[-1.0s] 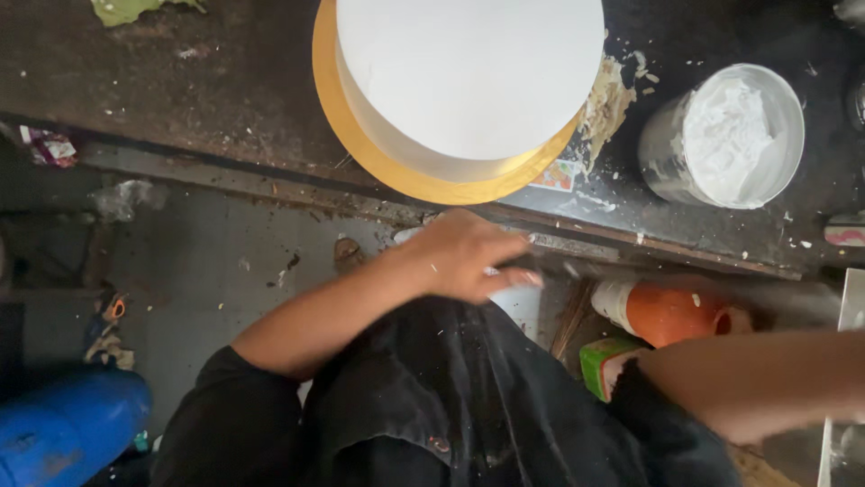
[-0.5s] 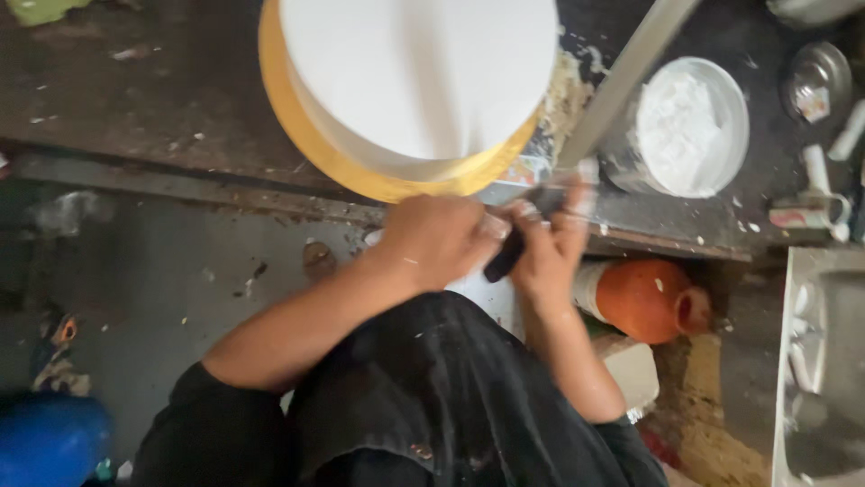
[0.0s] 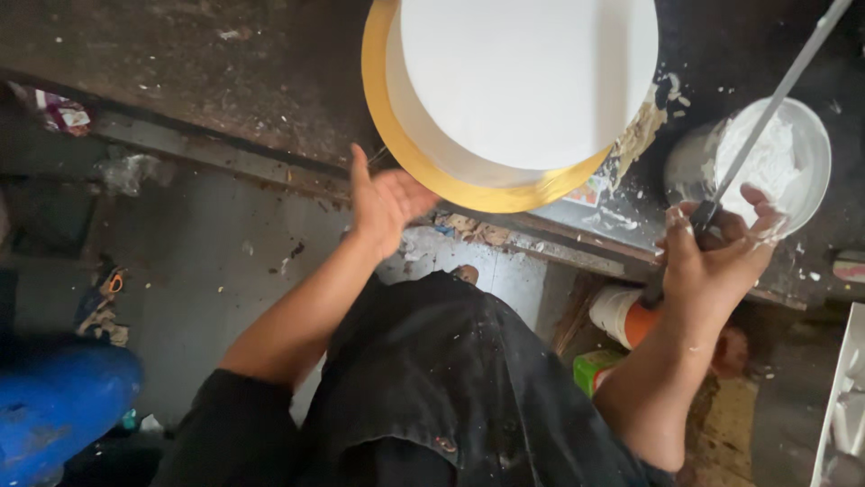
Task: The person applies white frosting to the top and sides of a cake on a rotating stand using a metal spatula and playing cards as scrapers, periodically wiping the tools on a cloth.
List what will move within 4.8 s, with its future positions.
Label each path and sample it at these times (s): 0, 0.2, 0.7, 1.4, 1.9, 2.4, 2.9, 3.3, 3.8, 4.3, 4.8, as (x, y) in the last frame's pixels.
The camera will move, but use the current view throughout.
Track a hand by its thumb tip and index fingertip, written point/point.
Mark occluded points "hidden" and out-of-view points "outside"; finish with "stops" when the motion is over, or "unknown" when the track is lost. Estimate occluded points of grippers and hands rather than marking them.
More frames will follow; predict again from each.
long metal spatula with black handle: (755, 133) (741, 135) (682, 127) (633, 100) (451, 149) (733, 164) (782, 372) (672, 199) (672, 180) (702, 169) (684, 144)
left hand: (352, 146)/(424, 174) (359, 143)/(433, 165) (333, 103)/(394, 114) (356, 127)/(410, 134) (347, 146)/(368, 137) (626, 302)/(627, 257) (601, 312)/(602, 291) (549, 279)/(559, 244) (548, 272)/(559, 242) (563, 296)/(562, 261) (355, 116)/(407, 136)
right hand: (681, 219)/(738, 187) (673, 229)/(723, 191) (648, 217)/(668, 197) (618, 187)/(637, 152) (531, 249)/(534, 210) (680, 232)/(705, 206) (790, 288)/(775, 277) (764, 240)/(801, 251) (751, 253)/(768, 253) (595, 247)/(655, 200) (641, 245)/(679, 198)

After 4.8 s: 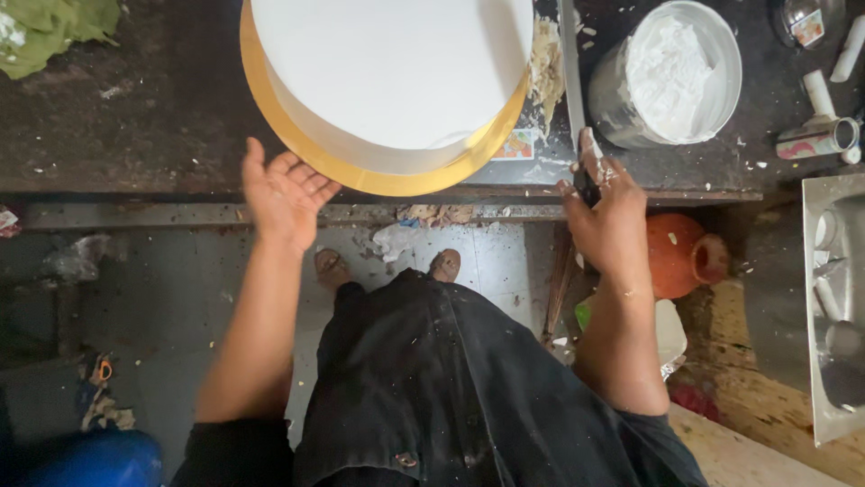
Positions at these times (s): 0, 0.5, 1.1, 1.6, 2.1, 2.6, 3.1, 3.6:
long metal spatula with black handle: (572, 77) (546, 79) (366, 156) (667, 261) (580, 159) (621, 148) (102, 97) (224, 95)
colorful playing card: (514, 145) (514, 145) (514, 145) (514, 145) (514, 145) (514, 145) (516, 145) (568, 143)
left hand: (248, 144)/(314, 147) (279, 155)/(317, 141) (297, 182)/(309, 175) (495, 281)/(474, 264) (466, 252)/(456, 256) (520, 237)/(501, 230) (185, 178)/(213, 178) (233, 153)/(248, 163)
right hand: (563, 188)/(584, 132) (557, 196)/(568, 136) (450, 244)/(434, 193) (681, 174)/(685, 168) (674, 145)/(723, 152) (596, 211)/(605, 155) (504, 158)/(537, 159) (559, 157)/(565, 151)

